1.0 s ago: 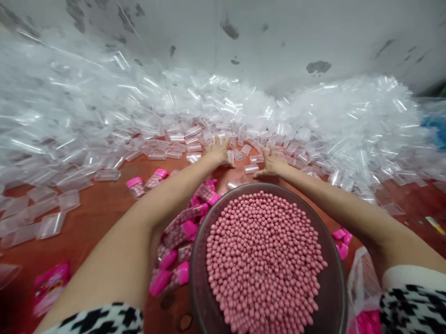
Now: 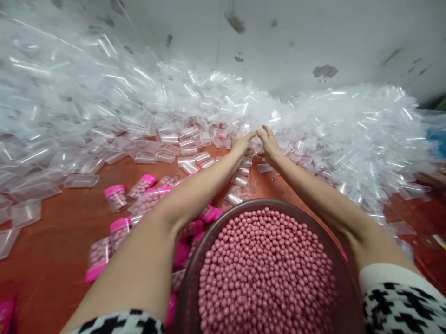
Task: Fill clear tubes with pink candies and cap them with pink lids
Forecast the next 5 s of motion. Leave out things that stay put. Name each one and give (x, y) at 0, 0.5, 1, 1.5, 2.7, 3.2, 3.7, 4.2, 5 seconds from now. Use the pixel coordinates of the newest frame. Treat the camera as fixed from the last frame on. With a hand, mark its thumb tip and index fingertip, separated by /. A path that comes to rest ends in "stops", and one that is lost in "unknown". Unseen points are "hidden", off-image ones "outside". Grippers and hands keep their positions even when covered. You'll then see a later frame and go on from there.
bunch of clear tubes: (255, 144) (285, 203) (238, 234) stops
clear plastic tube: hidden hidden hidden (328, 309) (308, 321) (288, 322) outside outside outside
pink flip lid: hidden hidden hidden hidden (385, 288) (385, 288) (351, 253) outside outside
left hand: (259, 130)/(251, 130) (299, 212)/(291, 180) (257, 264)/(274, 219) (331, 333)/(334, 298) outside/(296, 325) (287, 321)/(282, 323) outside outside/(353, 330) outside
right hand: (258, 130)/(263, 126) (307, 206)/(294, 176) (301, 246)/(292, 208) outside/(323, 270) outside/(301, 333) (396, 277)/(385, 268) (349, 250)/(348, 248) outside/(395, 306) outside

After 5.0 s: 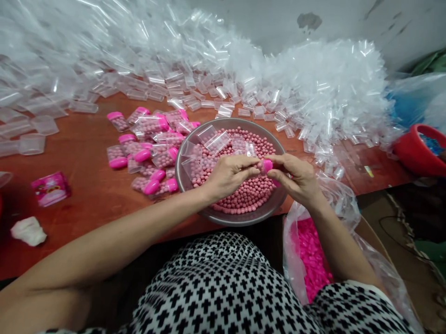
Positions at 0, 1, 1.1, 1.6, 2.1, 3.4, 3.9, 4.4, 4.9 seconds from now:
pink flip lid: (268, 167) (276, 171) (270, 169) (265, 165) hidden hidden hidden hidden hidden
clear plastic tube: hidden hidden hidden hidden hidden (227, 175) (263, 175) (254, 162) (251, 168)
pink flip lid: hidden hidden hidden hidden (299, 177) (299, 177) (295, 171) (299, 166) (276, 158)
left hand: (263, 170)/(267, 169) (264, 171)/(269, 171) (262, 170)/(268, 167) (259, 165)/(266, 163) (164, 118)/(160, 105) (225, 181)/(218, 184) (267, 176)/(263, 176) (258, 166)/(259, 159) (252, 173)/(254, 173)
right hand: (267, 173)/(261, 160) (291, 171)/(271, 159) (277, 169)/(261, 165) (269, 158)/(257, 161) (211, 175)/(213, 168) (294, 161)/(292, 159) (294, 180)/(289, 179) (296, 165)/(298, 166) (272, 157)/(276, 147)

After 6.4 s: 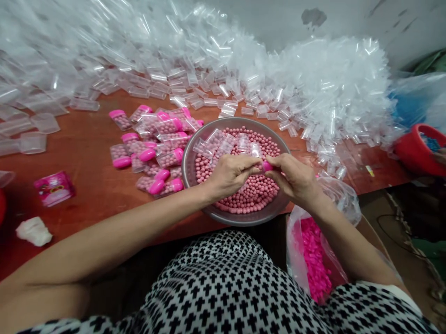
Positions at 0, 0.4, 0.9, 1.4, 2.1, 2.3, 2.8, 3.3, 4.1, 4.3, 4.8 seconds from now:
pink flip lid: (267, 166) (263, 169) (278, 165) (268, 166) hidden hidden hidden hidden hidden hidden hidden
clear plastic tube: (255, 149) (255, 149) (255, 149) (255, 149) (255, 149) (257, 151) (262, 148) (281, 159) (253, 169) (266, 176) (278, 168)
pink flip lid: hidden hidden hidden hidden hidden (313, 177) (313, 177) (313, 177) (313, 177) (305, 173) (324, 168)
left hand: (262, 169)/(265, 169) (250, 172)/(261, 171) (263, 167)/(269, 165) (261, 168)/(267, 169) (234, 141)/(243, 135) (261, 151)/(253, 149) (263, 153)/(268, 144) (285, 163)/(283, 159) (256, 170)/(250, 171) (262, 174)/(261, 178) (286, 177)/(280, 168)
right hand: (268, 172)/(263, 166) (261, 176)/(259, 178) (290, 173)/(280, 162) (264, 163)/(258, 165) (307, 146)/(297, 146) (320, 154)/(313, 152) (308, 177)/(309, 174) (312, 163)/(308, 154) (313, 169)/(307, 166) (302, 174)/(297, 172) (311, 166)/(314, 164)

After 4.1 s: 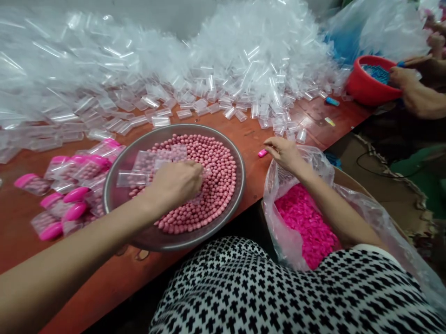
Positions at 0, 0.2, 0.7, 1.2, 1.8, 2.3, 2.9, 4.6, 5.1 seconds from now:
clear plastic tube: (203, 174) (223, 174) (216, 167) (209, 170) (210, 160) (201, 164) (200, 172) hidden hidden
pink flip lid: (263, 153) (261, 154) (261, 147) (207, 163) (220, 159) (200, 164) (175, 177) hidden hidden
left hand: (200, 176)/(198, 179) (214, 175)/(217, 179) (222, 175)/(217, 166) (214, 168)/(213, 168) (217, 161)/(216, 160) (206, 167)/(209, 167) (204, 172)/(212, 170) unknown
right hand: (266, 147)/(261, 146) (263, 154)/(259, 154) (257, 147)/(261, 142) (216, 166)/(210, 155) (228, 147)/(232, 138) (216, 158)/(215, 142) (213, 174)/(194, 170) (268, 144)/(254, 144) unknown

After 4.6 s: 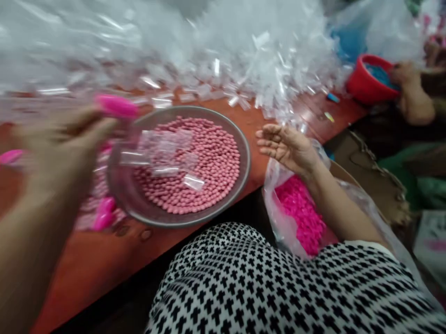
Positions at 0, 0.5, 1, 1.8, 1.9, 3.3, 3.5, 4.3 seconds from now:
handful of pink lids: hidden hidden (286, 197) (280, 203) (288, 202) (250, 123) stops

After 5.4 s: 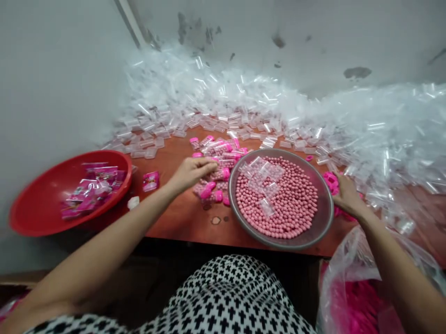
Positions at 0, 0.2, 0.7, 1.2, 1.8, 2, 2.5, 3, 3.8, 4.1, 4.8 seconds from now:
clear plastic tube: hidden hidden hidden (254, 127) (273, 208) (291, 205) (308, 197) stops
left hand: (219, 166)/(220, 168) (221, 134)/(222, 137) unknown
right hand: (319, 190)/(330, 172) (332, 197)/(336, 178) (341, 204)/(346, 197) (276, 207)/(269, 203) (307, 175)/(301, 167) (361, 191)/(356, 186) (335, 202)/(332, 201) (338, 213)/(341, 212) (314, 205)/(310, 200) (347, 209)/(339, 205) (326, 203)/(328, 200)

